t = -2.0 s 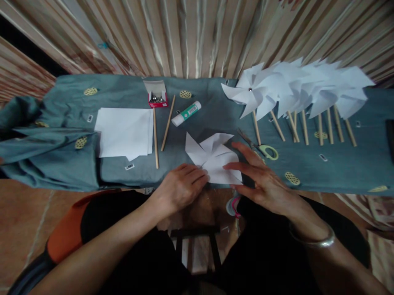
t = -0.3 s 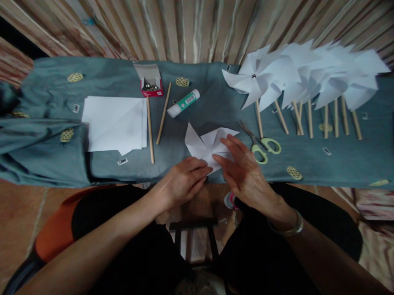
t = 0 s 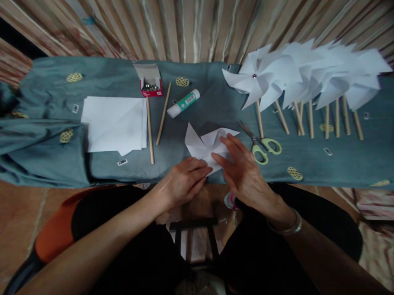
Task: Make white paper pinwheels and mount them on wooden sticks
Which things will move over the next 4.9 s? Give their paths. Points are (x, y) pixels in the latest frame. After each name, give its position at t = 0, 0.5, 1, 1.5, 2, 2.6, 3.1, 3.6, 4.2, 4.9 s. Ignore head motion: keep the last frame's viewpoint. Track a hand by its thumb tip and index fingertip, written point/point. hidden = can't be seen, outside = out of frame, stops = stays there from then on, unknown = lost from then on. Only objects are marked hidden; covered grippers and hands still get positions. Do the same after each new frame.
white paper pinwheel: (210, 150) (210, 149) (207, 147) (207, 150) (202, 150) (206, 148) (214, 137) (221, 127) (233, 146) (219, 152)
left hand: (206, 178)/(215, 172) (207, 179)/(215, 173) (209, 176)/(212, 167) (205, 194)/(213, 178) (211, 194)/(203, 179) (188, 150)/(201, 156) (222, 151)/(209, 134) (223, 136)/(216, 122) (199, 128)/(202, 138) (227, 156)/(216, 144)
right hand: (224, 168)/(205, 156) (218, 165)/(202, 158) (215, 165)/(199, 154) (219, 167)/(206, 156) (216, 167)/(207, 156) (217, 161)/(206, 155) (222, 172)/(212, 143) (227, 162)/(220, 132) (244, 184)/(237, 152) (231, 178)/(217, 154)

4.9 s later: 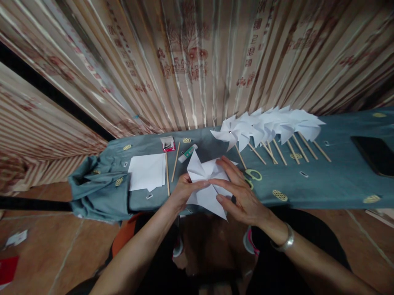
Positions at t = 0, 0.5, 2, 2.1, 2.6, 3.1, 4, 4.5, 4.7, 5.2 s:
white paper pinwheel: (208, 181) (205, 177) (204, 171) (204, 171) (205, 171) (193, 170) (121, 154) (115, 150) (116, 150) (119, 150)
left hand: (212, 183)/(208, 177) (205, 177)/(203, 174) (205, 173)/(204, 169) (206, 174)/(204, 170) (206, 173)/(203, 169) (194, 171)/(191, 168) (125, 153)/(119, 153) (119, 151)/(114, 147) (120, 152)/(114, 147) (123, 152)/(118, 146)
right hand: (217, 196)/(207, 182) (225, 186)/(207, 177) (212, 178)/(213, 182) (212, 179)/(213, 182) (211, 180)/(211, 182) (217, 181)/(215, 180) (195, 169)/(192, 168) (168, 146)/(169, 148) (168, 147)/(170, 148) (166, 145)/(167, 146)

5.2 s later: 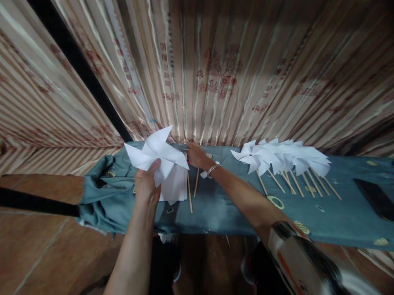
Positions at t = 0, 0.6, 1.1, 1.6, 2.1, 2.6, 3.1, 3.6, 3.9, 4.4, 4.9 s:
white paper pinwheel: (158, 156) (158, 156) (179, 162) (207, 167) (209, 170) (229, 178) (233, 179) stops
small metal thumbtack: hidden hidden hidden (229, 196) (232, 192) (237, 187) (237, 185) (236, 186) (236, 187) (237, 188) (233, 185)
left hand: (162, 159)/(156, 151) (161, 159)/(155, 151) (185, 164)/(176, 157) (211, 169)/(204, 166) (213, 173)/(208, 169) (231, 181)/(227, 178) (236, 183)/(233, 180) stops
right hand: (188, 156)/(188, 157) (191, 154)/(187, 155) (226, 191)/(224, 194) (233, 193)/(230, 191) (229, 196)/(227, 201) (240, 189)/(235, 189) (241, 187)/(237, 187) (240, 187)/(237, 188) (239, 188)/(237, 189) (239, 189)/(237, 189) (237, 186)/(240, 180)

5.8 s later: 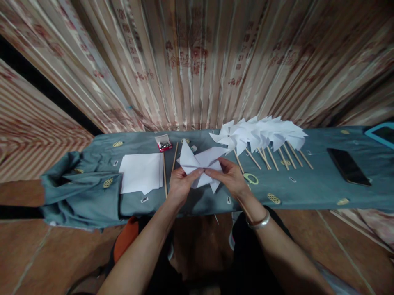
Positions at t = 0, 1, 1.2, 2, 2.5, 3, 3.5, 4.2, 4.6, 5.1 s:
white paper pinwheel: (203, 167) (206, 171) (207, 171) (206, 175) (206, 174) (205, 175) (206, 175) (205, 175) (204, 177) (202, 180)
left hand: (205, 171)/(201, 169) (209, 172)/(205, 170) (211, 173)/(206, 170) (211, 175)/(204, 174) (211, 176)/(205, 175) (209, 177)/(204, 176) (210, 177)/(205, 176) (210, 178)/(204, 175) (210, 180)/(205, 176) (206, 181)/(203, 176)
right hand: (205, 172)/(208, 164) (208, 173)/(208, 171) (208, 174)/(208, 170) (210, 178)/(210, 171) (209, 178)/(210, 172) (207, 178)/(209, 173) (207, 177)/(207, 175) (207, 178)/(207, 173) (208, 179)/(209, 175) (206, 181)/(208, 178)

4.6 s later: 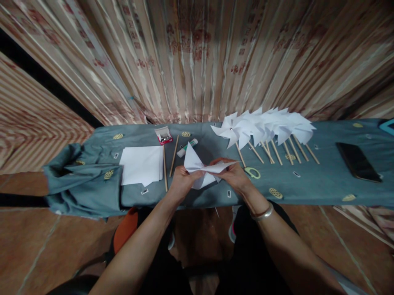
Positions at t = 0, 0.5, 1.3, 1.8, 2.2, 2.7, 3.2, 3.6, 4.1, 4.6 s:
white paper pinwheel: (204, 170) (202, 173) (202, 175) (212, 168) (212, 173) (215, 180) (229, 187) (233, 188) (236, 189) (237, 189)
wooden stick: (174, 156) (174, 156) (174, 156) (174, 156) (174, 151) (177, 147) (211, 174) (210, 176) stops
left hand: (209, 173)/(205, 169) (205, 174)/(203, 169) (206, 176)/(203, 172) (182, 162)/(188, 163) (172, 157)/(176, 150) (172, 153)/(175, 149) (202, 182)/(198, 194) (196, 180)/(204, 181) stops
right hand: (207, 172)/(209, 168) (205, 174)/(208, 171) (204, 177)/(205, 175) (215, 172)/(216, 168) (216, 176)/(217, 174) (221, 182)/(219, 179) (241, 188)/(239, 181) (246, 191)/(245, 181) (250, 191)/(249, 180) (253, 191)/(250, 181)

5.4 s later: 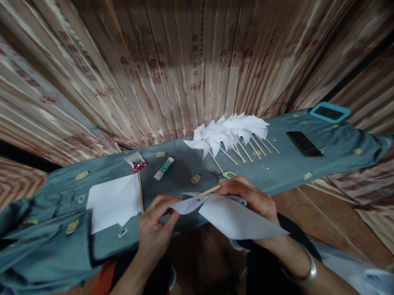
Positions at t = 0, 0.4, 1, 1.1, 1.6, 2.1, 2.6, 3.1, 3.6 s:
white paper pinwheel: (211, 206) (210, 206) (212, 192) (212, 191) (210, 186) (212, 187) (212, 187) (210, 189) (205, 216)
wooden stick: (192, 198) (193, 198) (189, 201) (190, 201) (188, 205) (188, 206) (190, 203) hidden hidden
left hand: (178, 206)/(184, 204) (178, 206)/(184, 206) (183, 206)/(187, 203) (184, 206)/(189, 204) (181, 207)/(189, 206) (184, 214)/(191, 206) (185, 210)/(190, 205) (187, 211)/(189, 208) (189, 224)/(192, 221)
right hand: (224, 204)/(218, 196) (223, 204)/(220, 196) (220, 192)/(218, 186) (218, 193)/(218, 186) (214, 190)/(215, 181) (214, 188)/(216, 185) (215, 187)/(216, 184) (212, 191)/(213, 189) (221, 217)/(212, 208)

